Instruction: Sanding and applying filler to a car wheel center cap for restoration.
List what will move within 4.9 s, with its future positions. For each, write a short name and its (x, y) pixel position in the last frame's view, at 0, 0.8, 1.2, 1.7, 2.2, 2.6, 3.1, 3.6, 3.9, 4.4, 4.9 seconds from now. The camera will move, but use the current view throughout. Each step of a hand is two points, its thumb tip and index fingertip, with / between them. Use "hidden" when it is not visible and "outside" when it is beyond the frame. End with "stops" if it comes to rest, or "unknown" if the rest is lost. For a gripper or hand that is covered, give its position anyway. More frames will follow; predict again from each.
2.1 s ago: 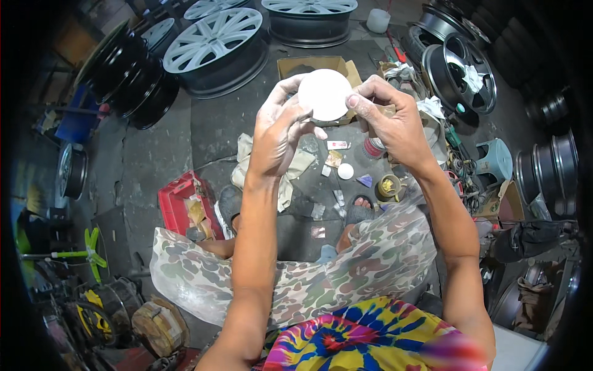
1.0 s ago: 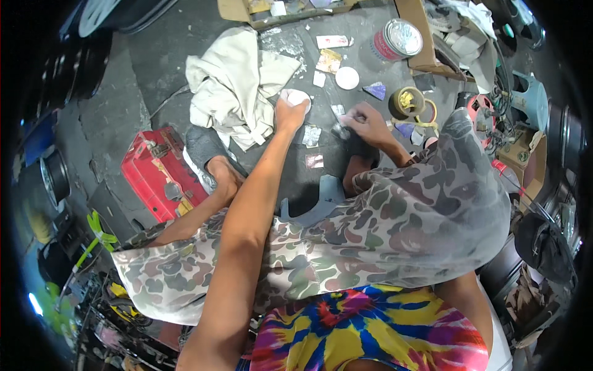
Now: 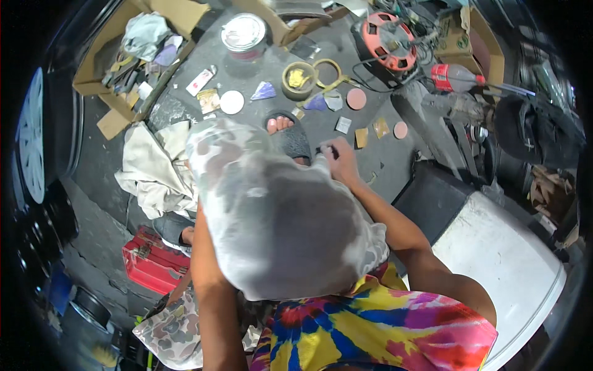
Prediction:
narrow metal putty knife: hidden (337, 180) (328, 143) (308, 75) (321, 43) (319, 49) (281, 79) (293, 52) (287, 63) (248, 33) (254, 35)
round metal filler can lid: (243, 32) (243, 32) (243, 32) (243, 32) (262, 32) (218, 34) (210, 73) (207, 90) (208, 93) (213, 98) (204, 100)
yellow-stained metal mixing plate: (304, 48) (304, 48) (304, 48) (304, 48) (304, 48) (301, 52) (268, 66) (268, 56) (260, 67) stops
left hand: (208, 155)/(191, 146) (211, 156)/(198, 155) (212, 143)/(200, 145) (230, 69)/(207, 49) (254, 37)/(250, 19) (233, 36)/(204, 26) (225, 73)/(202, 65) (214, 84)/(201, 80) (211, 88)/(202, 83) (213, 95)/(202, 89) (205, 99)/(193, 91)
right hand: (325, 147)/(325, 143) (336, 180)/(342, 176) (347, 162)/(351, 157) (303, 72)/(306, 71) (326, 50)/(328, 50) (313, 51)/(323, 44) (291, 79)/(283, 69) (285, 57)/(288, 63) (277, 65)/(282, 63) (251, 27)/(251, 25) (245, 32)/(250, 32)

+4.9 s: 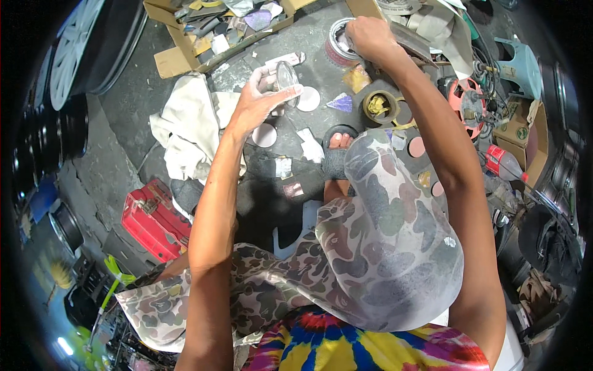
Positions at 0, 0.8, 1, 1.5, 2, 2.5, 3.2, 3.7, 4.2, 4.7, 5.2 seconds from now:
narrow metal putty knife: (373, 47) (377, 54) (394, 70) (401, 98) (383, 98) (358, 112) (332, 121) (332, 112) (336, 118) (335, 141) (358, 118)
round metal filler can lid: (287, 83) (344, 30) (346, 33) (348, 27) stops
yellow-stained metal mixing plate: (357, 79) (357, 79) (357, 79) (357, 79) (359, 82) (327, 89) (299, 101) (302, 99) (302, 101) (306, 122) (312, 115)
left hand: (297, 88)/(279, 68) (360, 51)/(337, 18) (356, 39)/(334, 19) (350, 65)/(345, 78) (345, 83)/(341, 88) (311, 94)/(313, 93) (285, 108)/(286, 109) (290, 103)/(287, 104) (290, 107)/(288, 108) (296, 121)/(296, 124) (286, 64)/(279, 51)
right hand: (357, 33)/(360, 35) (396, 58)/(394, 55) (406, 76)/(403, 74) (412, 104)/(407, 102) (395, 104)/(392, 102) (357, 112)/(357, 106) (337, 128)/(333, 121) (342, 121)/(339, 112) (340, 130)/(336, 123) (342, 148)/(339, 140) (364, 120)/(363, 116)

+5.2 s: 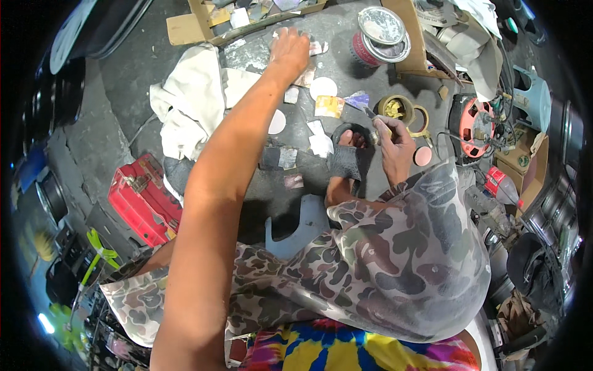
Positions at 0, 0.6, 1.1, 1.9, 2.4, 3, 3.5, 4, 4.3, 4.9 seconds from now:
narrow metal putty knife: (374, 118) (371, 116) (379, 99) (360, 96) (366, 96) (370, 118) (353, 123) (350, 120) (351, 118) (355, 116)
yellow-stained metal mixing plate: (329, 107) (329, 107) (329, 107) (329, 107) (329, 107) (335, 106) (329, 98) (332, 93) stops
white and red hardener tube: (312, 48) (314, 42) (309, 74) (312, 79) (319, 78) (319, 15) stops
left hand: (307, 49)/(303, 34) (314, 51)/(305, 35) (331, 85)/(304, 73) (332, 96)/(305, 72) (332, 93)/(309, 71) (327, 97)/(316, 85) (317, 95)/(315, 90) (316, 96)/(314, 86) (318, 96)/(315, 89) (317, 98)/(315, 94)
right hand: (380, 121)/(380, 116) (372, 119)/(372, 115) (384, 104)/(385, 99) (356, 100)/(360, 90) (372, 95)/(367, 93) (377, 121)/(377, 122) (358, 131)/(360, 129) (357, 130)/(356, 120) (359, 126)/(357, 118) (363, 126)/(361, 118)

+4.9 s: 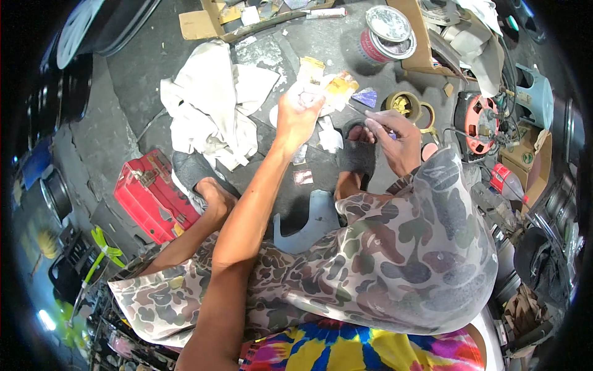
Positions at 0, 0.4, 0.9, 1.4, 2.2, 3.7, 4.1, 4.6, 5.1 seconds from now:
narrow metal putty knife: (361, 112) (360, 113) (353, 117) (354, 123) (356, 114) (355, 124) (359, 115) (357, 121) (356, 114)
right hand: (370, 122)/(368, 114) (366, 122)/(363, 114) (362, 123)/(357, 118) (365, 131)/(364, 119) (369, 126)/(366, 115) (366, 134)/(364, 121) (368, 129)/(364, 117) stops

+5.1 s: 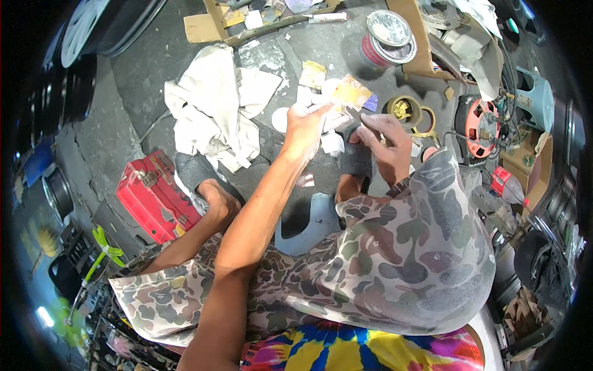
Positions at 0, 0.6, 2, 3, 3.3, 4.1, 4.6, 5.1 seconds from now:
narrow metal putty knife: (359, 118) (366, 120) (356, 138) (357, 126) (360, 134) (369, 138) (385, 124) (496, 95)
yellow-stained metal mixing plate: (351, 94) (350, 97) (350, 118) (352, 107) (345, 106) (350, 109) stops
left hand: (332, 100)/(332, 92) (333, 99)/(330, 96) (335, 120)/(334, 117) (335, 111)/(335, 109) (330, 108)/(329, 104) (337, 112)/(336, 112) (296, 122)/(282, 102) unknown
right hand: (367, 130)/(365, 117) (372, 133)/(369, 122) (368, 148)/(365, 136) (368, 136)/(366, 127) (370, 144)/(368, 132) (379, 142)/(373, 137) (390, 130)/(387, 126) (501, 107)/(494, 101)

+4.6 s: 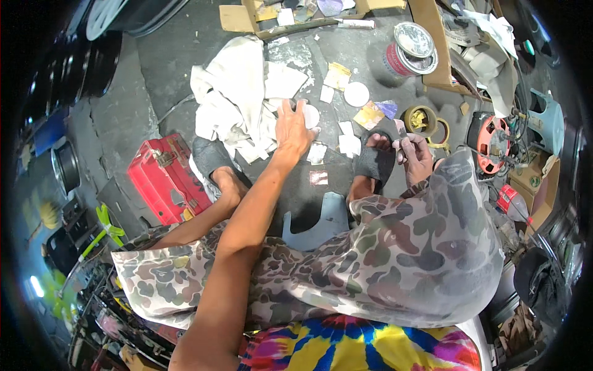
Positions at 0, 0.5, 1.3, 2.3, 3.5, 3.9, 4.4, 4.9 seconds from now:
white round wheel center cap: (308, 116) hidden hidden hidden (43, 293) (65, 326) (62, 294) (75, 309)
narrow metal putty knife: (402, 132) (508, 110) hidden hidden hidden (54, 221) (136, 243) (139, 229)
right hand: (407, 137)/(404, 134) (511, 121)/(505, 116) unknown

